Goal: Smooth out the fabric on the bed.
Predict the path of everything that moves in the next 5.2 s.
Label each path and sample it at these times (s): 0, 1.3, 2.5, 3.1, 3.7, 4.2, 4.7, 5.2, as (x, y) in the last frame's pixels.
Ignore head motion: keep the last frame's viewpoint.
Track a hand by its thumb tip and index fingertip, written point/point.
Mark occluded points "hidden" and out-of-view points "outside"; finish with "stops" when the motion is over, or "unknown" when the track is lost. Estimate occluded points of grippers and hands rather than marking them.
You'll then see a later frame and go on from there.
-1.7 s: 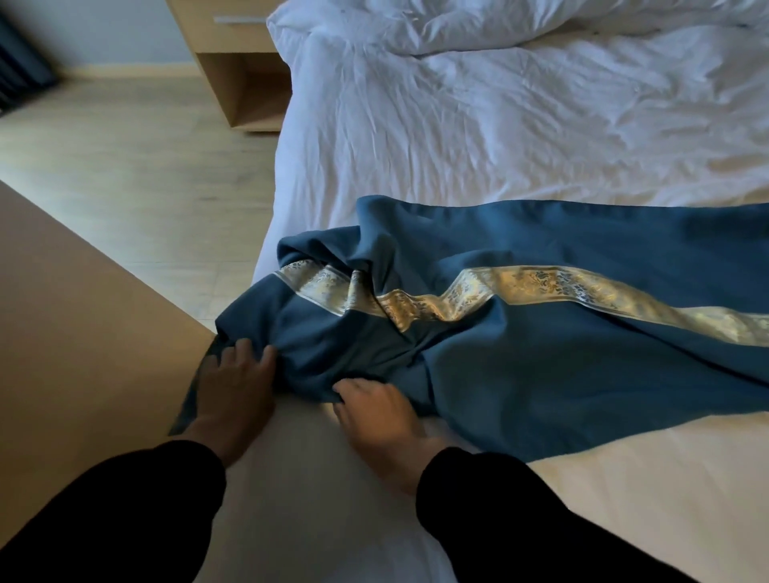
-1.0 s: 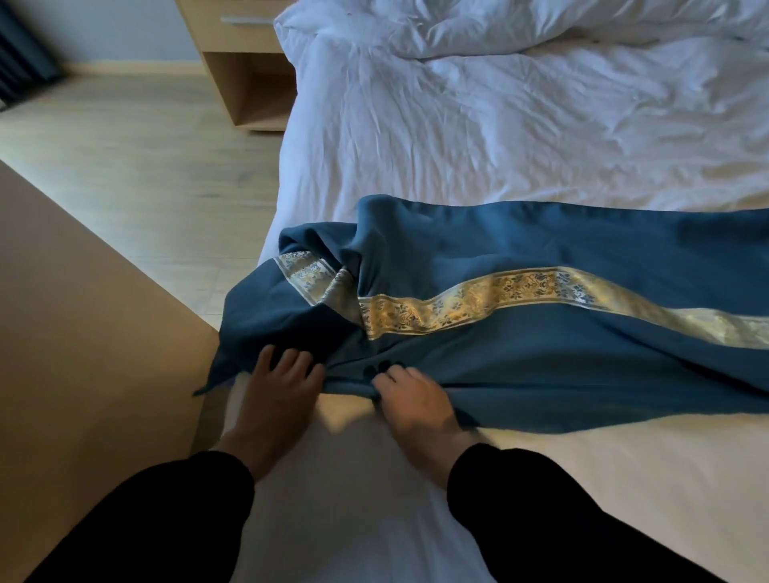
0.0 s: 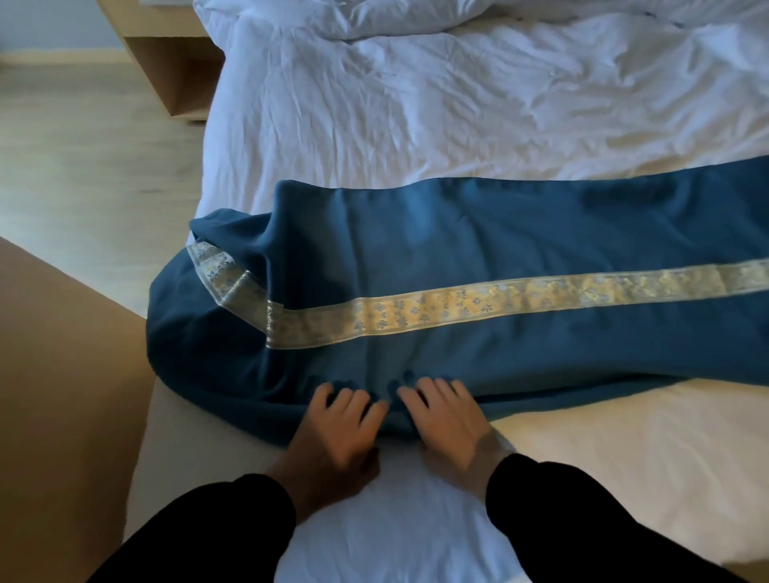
blue bed runner with gold stripe: (469, 301) (597, 307) (520, 313) (437, 272) (314, 278) (275, 282) (282, 286) (280, 288)
left hand: (370, 444)/(373, 410) (496, 491)/(528, 463) (428, 365)/(411, 358) (196, 237)/(192, 217) (131, 223)/(125, 236) (124, 285)/(117, 285) (179, 235)/(190, 221) (176, 171)/(177, 149)
right hand: (423, 429)/(406, 389) (588, 477)/(581, 454) (484, 412)/(491, 407) (256, 258)/(254, 231) (208, 191)/(215, 188) (189, 219)/(216, 224) (201, 200)/(200, 200) (246, 152)/(244, 147)

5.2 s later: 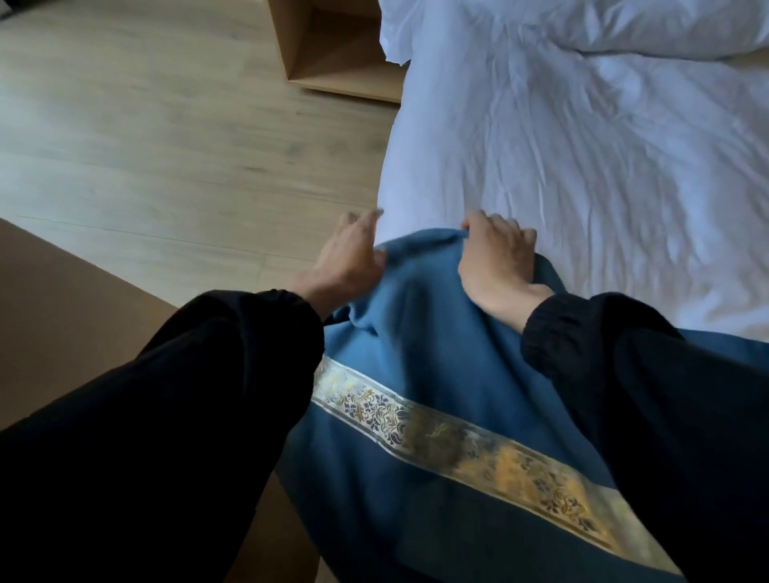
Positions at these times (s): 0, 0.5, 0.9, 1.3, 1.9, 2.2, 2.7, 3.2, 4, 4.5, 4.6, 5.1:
blue bed runner with gold stripe: (493, 451) (547, 439) (548, 482) outside outside outside outside outside outside outside outside outside
left hand: (377, 247)/(378, 209) (337, 404)/(324, 357) outside/(356, 522) outside outside outside outside outside outside outside outside outside
right hand: (479, 239)/(471, 227) (381, 418)/(393, 392) (369, 516)/(370, 480) outside outside outside outside outside outside outside outside outside

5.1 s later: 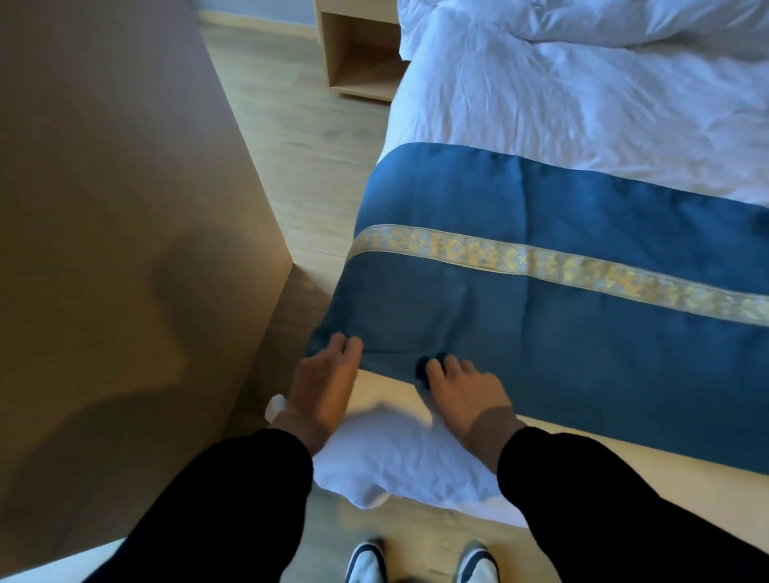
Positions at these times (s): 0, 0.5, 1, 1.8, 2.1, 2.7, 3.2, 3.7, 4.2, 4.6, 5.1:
blue bed runner with gold stripe: (547, 276) (592, 291) (660, 308) outside outside outside outside outside outside outside outside
left hand: (339, 377)/(351, 368) (396, 408)/(396, 394) (548, 438)/(563, 424) outside/(760, 453) outside outside outside/(762, 210) outside outside outside outside
right hand: (452, 397)/(446, 379) (490, 428)/(501, 403) (698, 465)/(705, 447) outside outside outside outside outside outside outside outside

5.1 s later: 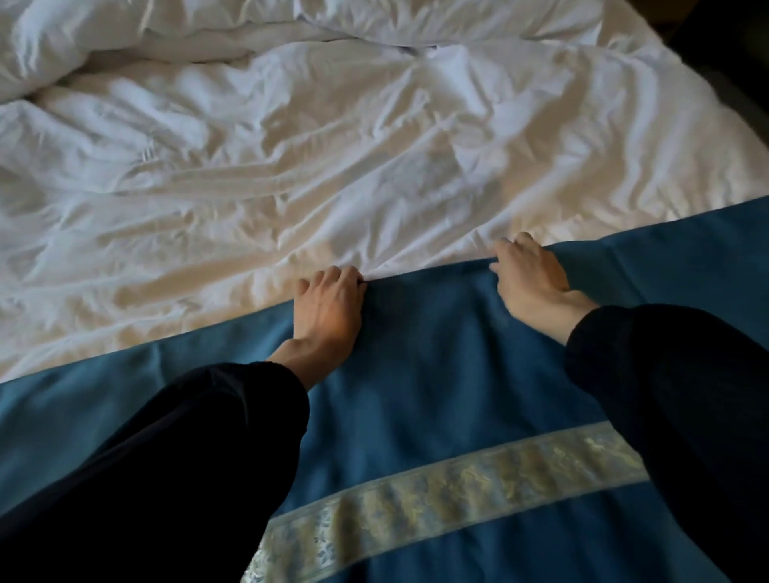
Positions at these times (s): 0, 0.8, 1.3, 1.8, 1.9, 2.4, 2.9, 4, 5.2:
blue bed runner with gold stripe: (433, 439) (556, 482) (621, 580) (680, 580) (673, 558) outside outside outside outside
left hand: (360, 282)/(353, 284) (539, 560)/(513, 493) outside outside outside outside outside outside (717, 236)/(708, 236)
right hand: (505, 267)/(504, 263) (617, 550)/(589, 503) outside outside outside outside outside outside outside

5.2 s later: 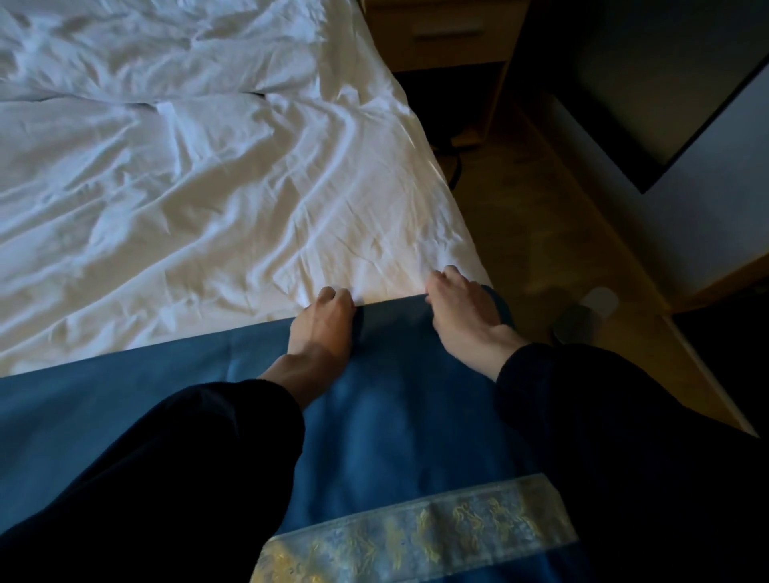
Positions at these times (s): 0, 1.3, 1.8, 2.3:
blue bed runner with gold stripe: (373, 481) outside outside outside
left hand: (345, 312)/(342, 312) outside outside outside
right hand: (447, 308)/(437, 298) outside outside outside

